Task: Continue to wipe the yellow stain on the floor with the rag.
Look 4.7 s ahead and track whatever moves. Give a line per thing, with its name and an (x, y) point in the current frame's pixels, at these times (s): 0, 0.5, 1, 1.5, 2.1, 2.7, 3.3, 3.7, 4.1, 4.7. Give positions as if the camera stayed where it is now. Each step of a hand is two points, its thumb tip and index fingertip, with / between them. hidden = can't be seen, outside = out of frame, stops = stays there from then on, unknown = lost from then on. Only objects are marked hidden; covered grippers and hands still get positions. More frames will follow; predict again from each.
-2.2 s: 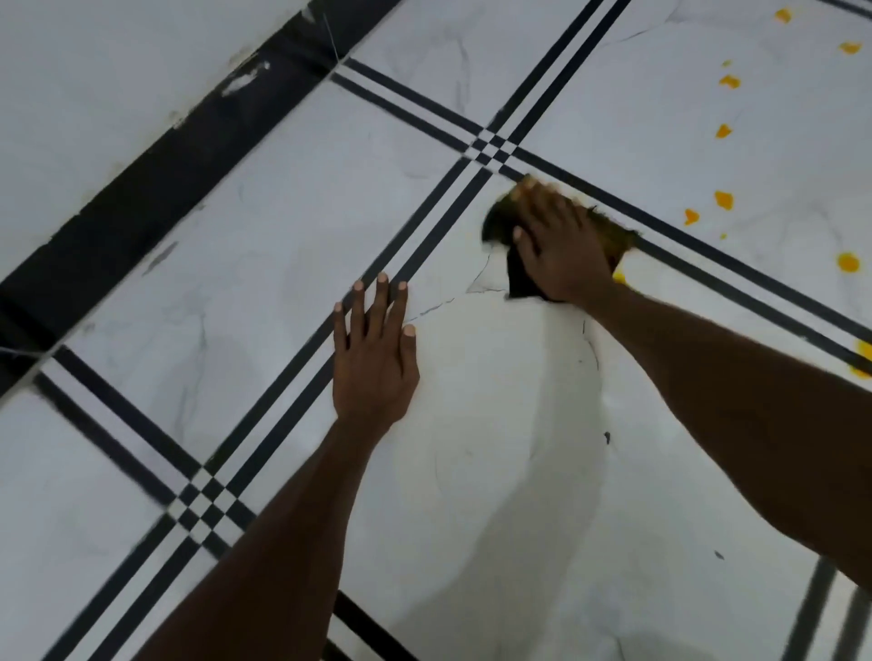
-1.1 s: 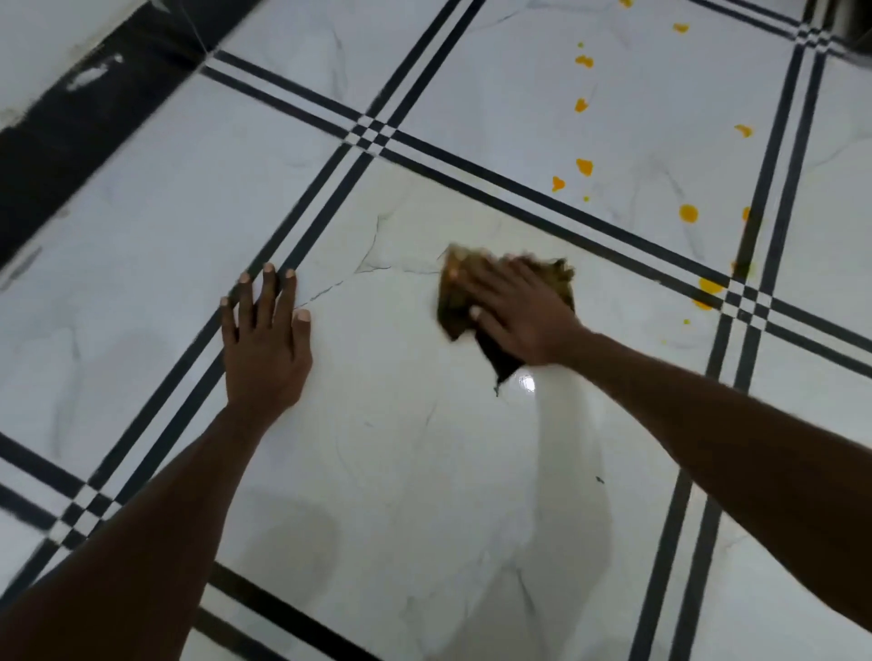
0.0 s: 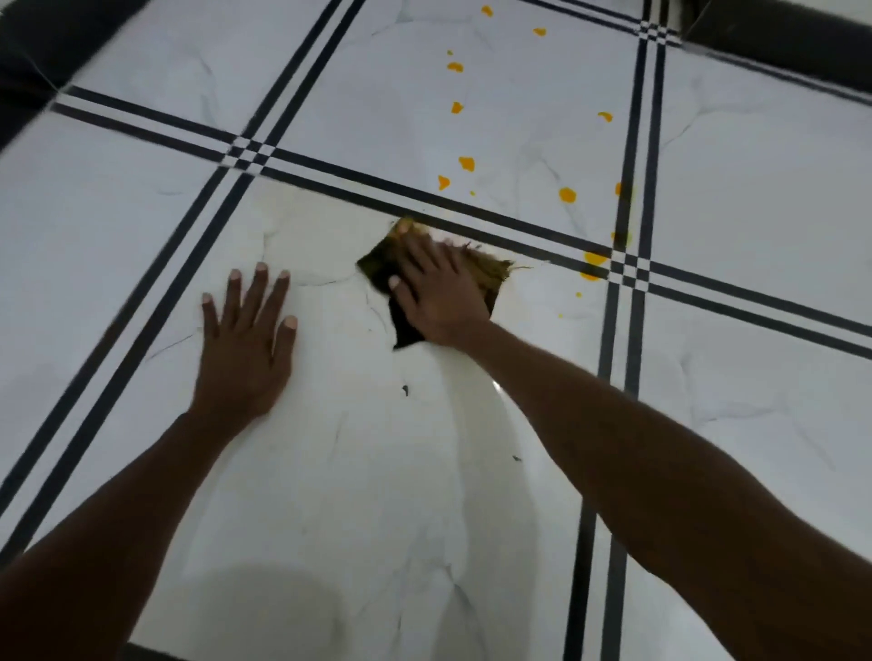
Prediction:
dark green and yellow plaid rag: (429, 279) (561, 258) (521, 296) (512, 310) (503, 298) (544, 204) (493, 276) (518, 242) (512, 201) (513, 196)
left hand: (287, 321)/(277, 273) (442, 319)/(445, 276) (441, 317)/(446, 273) (440, 315)/(443, 275) (481, 273)/(452, 241) (505, 195)/(503, 179) (385, 253)/(393, 233) (395, 221)/(384, 188) (396, 213)/(385, 178) (405, 154)/(400, 133)
right hand: (396, 276)/(403, 247) (541, 243)/(547, 222) (492, 295)/(486, 257) (479, 311)/(474, 272) (511, 288)/(518, 251) (574, 210)/(573, 197) (500, 270)/(508, 253) (504, 235)/(520, 203) (494, 199)/(509, 165) (493, 199)/(510, 162)

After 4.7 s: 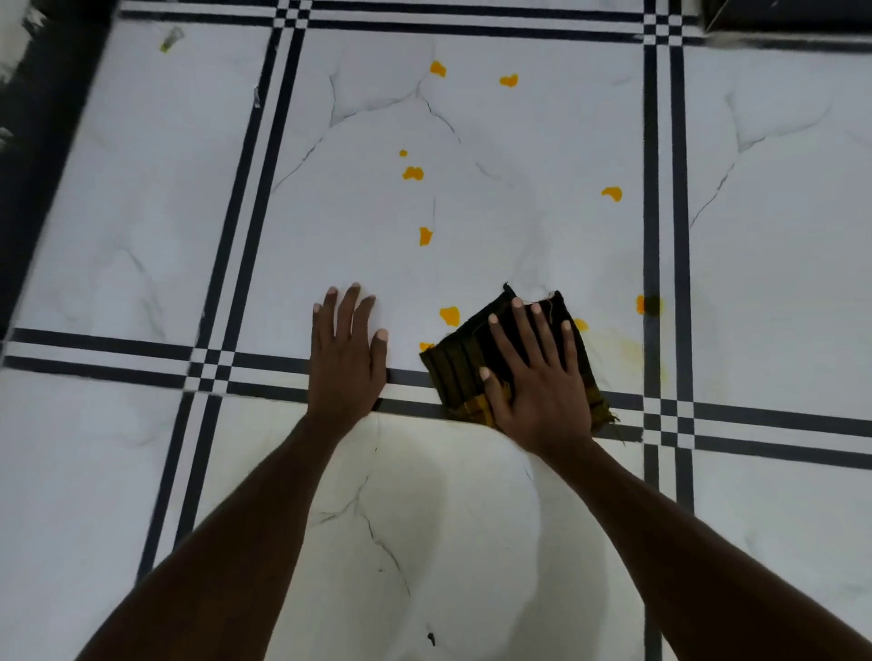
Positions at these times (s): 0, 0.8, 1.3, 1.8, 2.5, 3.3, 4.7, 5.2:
dark green and yellow plaid rag: (512, 361) (451, 294) (461, 377) (536, 369) (588, 340) (536, 256) (440, 186) (475, 191)
left hand: (377, 329)/(367, 297) (366, 306)/(355, 264) (364, 305)/(355, 267) (373, 305)/(358, 264) (494, 317)/(500, 270) (352, 278)/(334, 242) (333, 279)/(306, 241) (333, 280)/(305, 241)
right hand: (490, 367)/(502, 314) (413, 307)/(418, 260) (434, 402)/(414, 353) (514, 380)/(505, 328) (559, 342)/(568, 294) (506, 254)/(517, 211) (412, 201)/(421, 151) (442, 198)/(452, 156)

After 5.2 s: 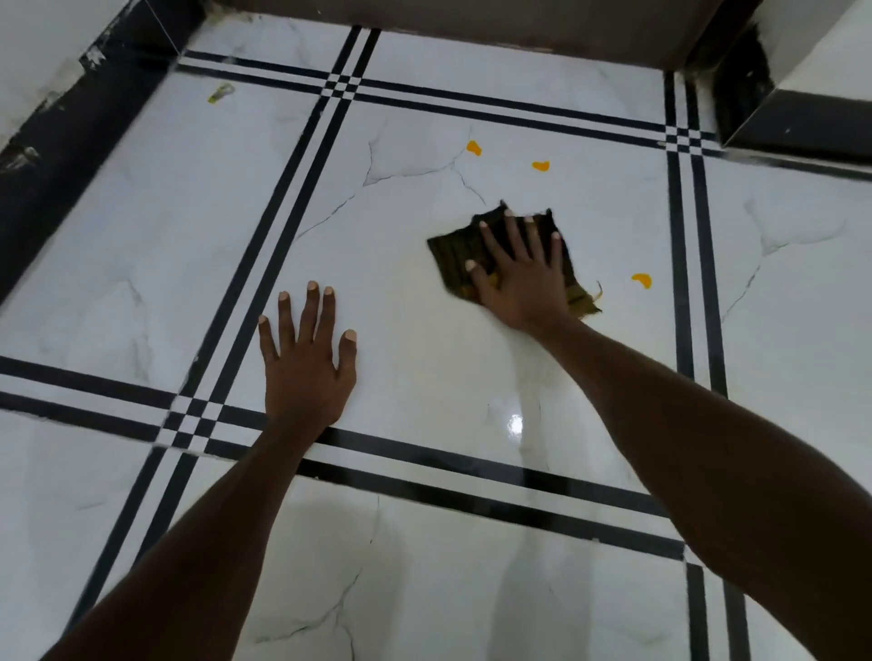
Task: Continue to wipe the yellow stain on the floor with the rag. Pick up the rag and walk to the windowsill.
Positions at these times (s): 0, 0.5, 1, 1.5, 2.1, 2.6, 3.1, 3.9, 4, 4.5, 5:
dark green and yellow plaid rag: (504, 262) (615, 267) (593, 235) (548, 185) (506, 151) (511, 153) (527, 198) (560, 192) (568, 213) (523, 262) (557, 279)
left hand: (346, 336)/(322, 292) (445, 318)/(447, 274) (454, 268)/(448, 228) (452, 233)/(440, 197) (454, 232)/(441, 193) (458, 232)/(440, 192) (456, 232)/(440, 193) (456, 232)/(441, 194) (456, 232)/(442, 195) (489, 247)/(466, 235) (539, 224)/(527, 213)
right hand: (471, 264)/(484, 226) (584, 264)/(595, 227) (563, 232)/(574, 197) (524, 183)/(535, 151) (480, 149)/(478, 126) (485, 137)/(496, 114) (502, 199)/(498, 170) (538, 183)/(547, 157) (544, 204)/(554, 177) (555, 281)/(539, 265) (582, 284)/(598, 257)

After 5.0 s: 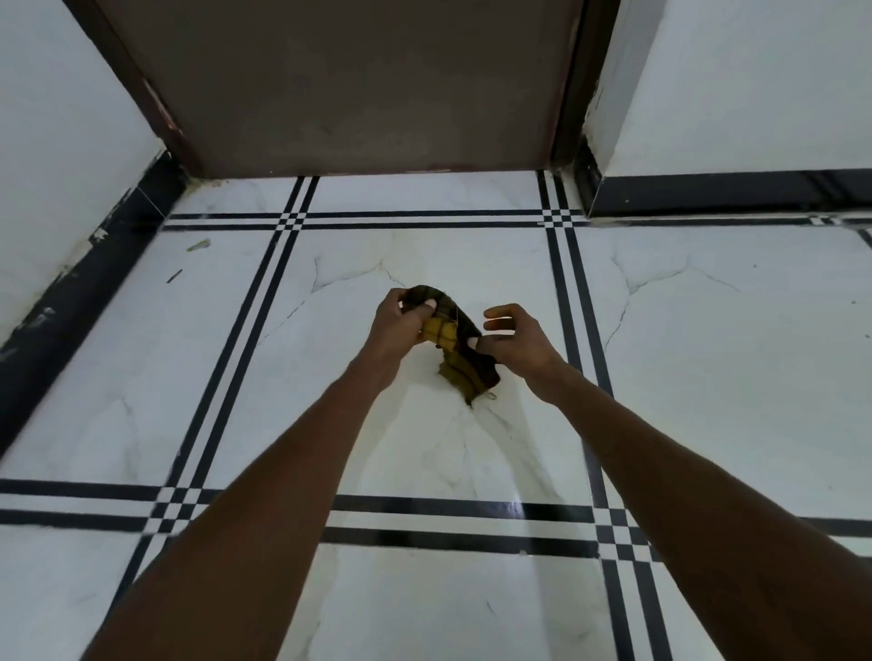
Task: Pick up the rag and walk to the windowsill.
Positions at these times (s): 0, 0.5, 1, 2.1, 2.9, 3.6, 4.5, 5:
dark green and yellow plaid rag: (454, 341) (412, 309) (344, 157) hidden hidden hidden hidden hidden
left hand: (429, 304)/(423, 297) (393, 245)/(421, 242) outside/(272, 37) unknown
right hand: (469, 341)/(483, 319) (436, 298)/(426, 278) (408, 111)/(410, 149) unknown

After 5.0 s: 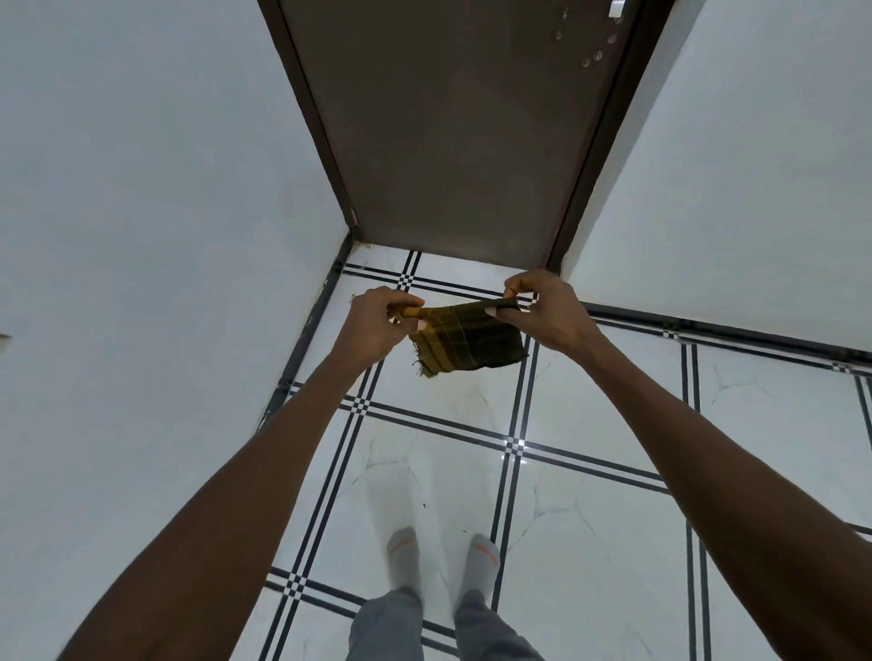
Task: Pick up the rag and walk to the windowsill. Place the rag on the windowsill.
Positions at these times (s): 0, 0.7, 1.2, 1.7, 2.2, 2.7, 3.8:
dark green and yellow plaid rag: (466, 337) (449, 348) (447, 345) (285, 493) outside hidden hidden
left hand: (424, 324)/(418, 302) (421, 306)/(414, 309) (429, 375)/(421, 350) (218, 481)/(243, 475) outside unknown
right hand: (489, 308)/(503, 304) (492, 339)/(504, 304) (472, 339)/(477, 331) (306, 468)/(305, 448) outside unknown

